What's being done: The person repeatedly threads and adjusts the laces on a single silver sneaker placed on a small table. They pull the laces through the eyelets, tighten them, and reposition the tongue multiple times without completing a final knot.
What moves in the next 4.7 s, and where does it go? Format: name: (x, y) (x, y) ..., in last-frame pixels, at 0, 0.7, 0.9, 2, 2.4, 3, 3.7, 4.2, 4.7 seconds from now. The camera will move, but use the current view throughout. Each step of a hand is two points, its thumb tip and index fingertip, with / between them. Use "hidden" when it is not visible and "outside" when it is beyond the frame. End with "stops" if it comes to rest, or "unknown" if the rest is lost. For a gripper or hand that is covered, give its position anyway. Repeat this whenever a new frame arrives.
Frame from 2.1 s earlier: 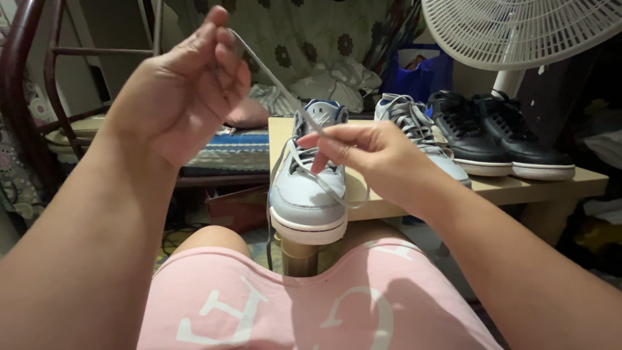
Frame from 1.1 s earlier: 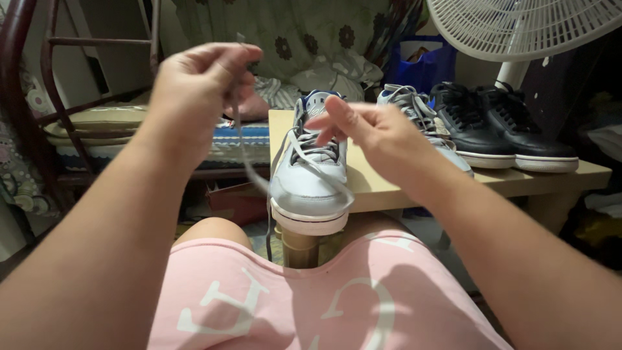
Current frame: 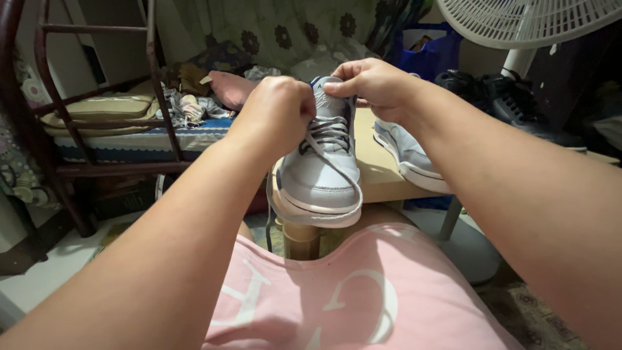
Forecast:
silver sneaker: (321, 160) (320, 161) (321, 160) (330, 165) (325, 170) (317, 164) (318, 165) (327, 169) (324, 175)
grey shoelace: (326, 138) (325, 138) (324, 137) (335, 137) (330, 143) (321, 142) (329, 146) (333, 145) (332, 154)
left hand: (306, 113)/(313, 108) (306, 118)/(310, 113) (304, 116)/(310, 111) (316, 114)/(327, 107) (308, 118)/(319, 76) (296, 124)/(303, 108) (305, 132)/(302, 122) (307, 128)/(307, 121) (307, 120)/(305, 123)
right hand: (325, 87)/(327, 86) (325, 89)/(327, 87) (325, 89)/(327, 87) (328, 91)/(329, 78) (330, 123)/(331, 116) (335, 124)/(329, 121) (332, 130)/(330, 128) (330, 120)/(325, 114) (320, 118)/(319, 117)

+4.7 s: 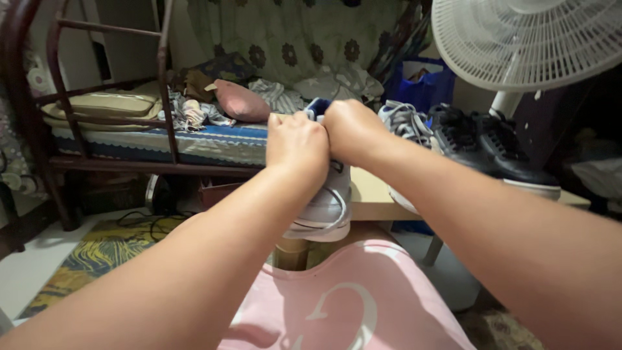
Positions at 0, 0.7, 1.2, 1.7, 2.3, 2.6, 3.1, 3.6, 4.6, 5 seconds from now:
grey shoelace: (336, 173) (339, 195) (335, 151) (334, 165) (332, 158) (326, 156) (326, 158) (326, 160) (334, 159) (338, 156)
left hand: (314, 139)/(313, 142) (315, 147)/(316, 149) (321, 136)/(324, 133) (335, 149)/(337, 137) (328, 124)/(322, 126) (366, 26)/(367, 33) (323, 92)/(343, 87) (335, 127)/(337, 126) (323, 136)/(325, 128) (330, 137)/(333, 136)
right hand: (327, 139)/(326, 137) (334, 156)/(334, 151) (340, 128)/(344, 136) (379, 138)/(372, 135) (333, 167)/(352, 152) (332, 171)/(349, 154) (331, 172)/(351, 152) (335, 172)/(352, 152) stops

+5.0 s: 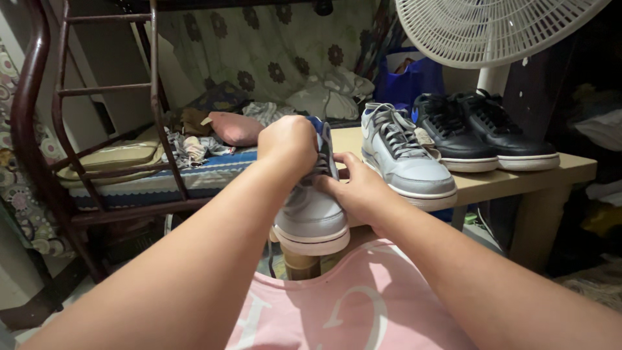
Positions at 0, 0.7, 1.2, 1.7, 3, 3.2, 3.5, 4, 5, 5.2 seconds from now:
silver sneaker: (312, 197) (313, 193) (312, 190) (311, 194) (325, 192) (328, 191) (315, 198) (328, 192) (310, 201) (310, 201)
grey shoelace: (319, 167) (318, 167) (317, 163) (315, 165) (322, 170) (322, 167) (318, 170) (325, 168) (342, 162) (317, 164)
left hand: (308, 150)/(311, 149) (315, 148)/(318, 143) (315, 138)/(306, 124) (303, 114)/(310, 107) (322, 132)/(313, 132) (319, 117)/(306, 133) (329, 121)/(308, 116) (335, 109)/(317, 122) (350, 114)/(370, 110) (307, 126)/(324, 123)
right hand: (316, 182)/(332, 159) (327, 148)/(332, 149) (347, 134)/(346, 137) (366, 140)/(372, 122) (353, 133)/(355, 140) (347, 131)/(351, 139) (343, 132)/(350, 135) (359, 123)/(361, 132) (344, 99)/(333, 115) (376, 94)/(374, 105)

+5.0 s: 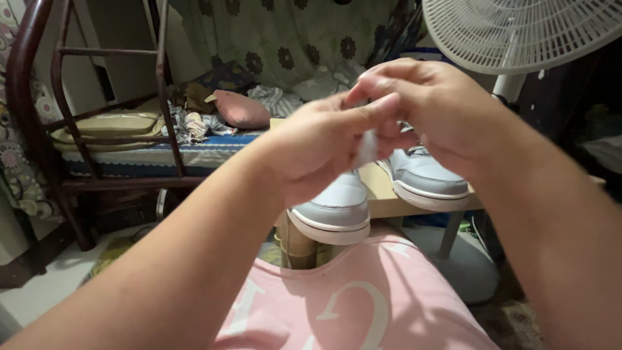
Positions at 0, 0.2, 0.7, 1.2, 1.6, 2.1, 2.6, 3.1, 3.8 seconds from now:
silver sneaker: (332, 202) (332, 202) (332, 202) (332, 202) (326, 179) (329, 178) stops
grey shoelace: (365, 148) (336, 148) (324, 153) (319, 156) (330, 148) (331, 149) (324, 148) stops
left hand: (386, 97)/(402, 97) (335, 106)/(351, 106) (301, 122)/(303, 120) (307, 132)/(297, 134) (319, 122)/(295, 122) (310, 119)/(297, 121) (310, 120)/(296, 121) (308, 119)/(298, 121) (198, 102)/(204, 102)
right hand: (376, 83)/(361, 99) (405, 83)/(400, 95) (312, 133)/(311, 119) (320, 141)/(320, 139) (324, 115)/(319, 109) (322, 117)/(320, 111) (317, 120)/(316, 113) (313, 118)/(315, 111) (329, 136)/(334, 113)

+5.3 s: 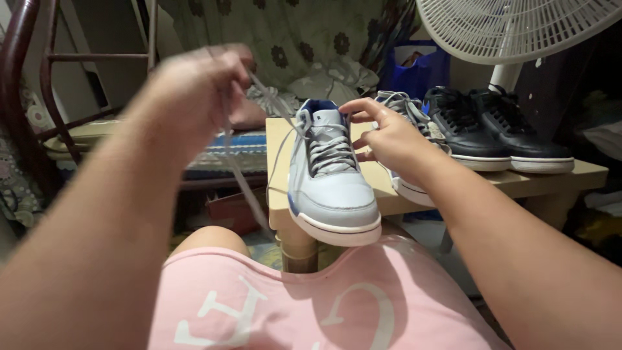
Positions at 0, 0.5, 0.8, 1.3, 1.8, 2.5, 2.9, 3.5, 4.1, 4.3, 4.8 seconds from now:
silver sneaker: (330, 175) (332, 179) (332, 179) (332, 179) (335, 179) (336, 180) (332, 180) (330, 177) (317, 176) (306, 181) (311, 188)
grey shoelace: (326, 148) (329, 148) (330, 148) (328, 153) (331, 148) (330, 149) (332, 147) (332, 144) (318, 145) (312, 148) (315, 155)
left hand: (231, 54)/(248, 55) (228, 48)/(246, 33) (202, 15)/outside (317, 81)/(330, 64) (327, 118)/(335, 115) (332, 111)/(328, 82) (313, 105)/(320, 100) (326, 110)/(329, 91) (316, 97)/(303, 70) (312, 103)/(309, 61) (322, 93)/(320, 63)
right hand: (363, 143)/(341, 114) (345, 139)/(341, 146) (351, 151)/(347, 159) (368, 138)/(359, 137) (358, 137)/(353, 132) (353, 114)/(352, 118) (484, 93)/(499, 77) (418, 120)/(418, 119) (342, 124)/(345, 127) (349, 122)/(348, 129) (355, 120)/(356, 127)

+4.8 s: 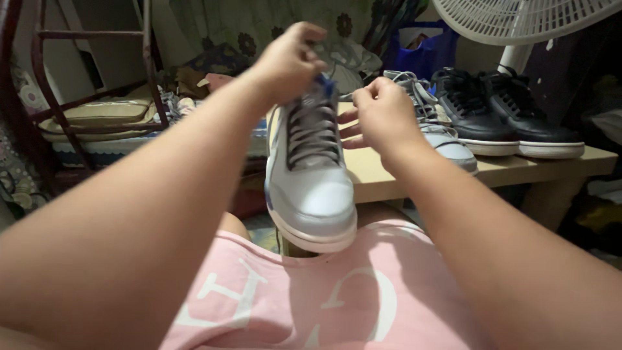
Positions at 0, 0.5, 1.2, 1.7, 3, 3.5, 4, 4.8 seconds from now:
silver sneaker: (309, 167) (308, 165) (347, 168) (338, 165) (334, 161) (316, 153) (316, 163) (328, 158)
grey shoelace: (313, 133) (314, 133) (342, 140) (335, 137) (359, 115) (322, 127) (312, 138) (328, 125)
left hand: (322, 68)/(320, 36) (329, 84)/(323, 85) (330, 90)/(336, 90) (306, 97)/(343, 74) (366, 124)/(307, 68) (276, 81)/(288, 83) (292, 103)/(277, 81) (313, 93)/(286, 95)
right hand: (356, 96)/(356, 104) (368, 104)/(362, 109) (340, 99)/(340, 82) (349, 104)/(355, 103) (357, 83)/(351, 95) (372, 113)/(381, 112) (299, 120)/(291, 108) (321, 95)/(324, 80)

